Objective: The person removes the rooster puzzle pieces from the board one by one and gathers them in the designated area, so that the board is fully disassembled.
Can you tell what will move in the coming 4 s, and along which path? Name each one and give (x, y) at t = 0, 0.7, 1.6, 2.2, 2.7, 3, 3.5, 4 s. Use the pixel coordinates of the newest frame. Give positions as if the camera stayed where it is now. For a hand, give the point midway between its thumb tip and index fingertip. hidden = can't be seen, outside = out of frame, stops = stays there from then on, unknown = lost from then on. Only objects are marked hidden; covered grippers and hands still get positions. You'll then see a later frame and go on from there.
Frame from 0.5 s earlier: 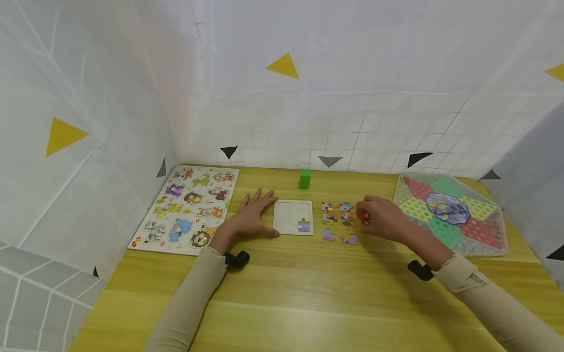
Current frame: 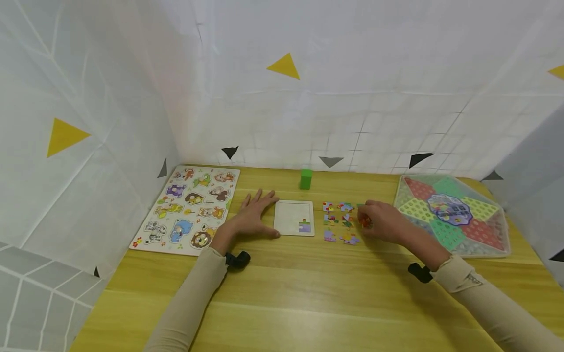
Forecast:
right hand: (368, 228) (367, 228) (341, 224) (327, 222) (312, 226) (307, 228) stops

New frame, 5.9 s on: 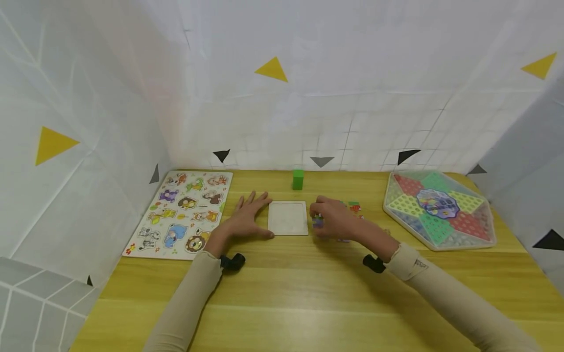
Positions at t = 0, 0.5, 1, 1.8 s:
purple and green jigsaw piece: (317, 222) (338, 225) (358, 227) hidden
right hand: (319, 226) (339, 228) (357, 230) unknown

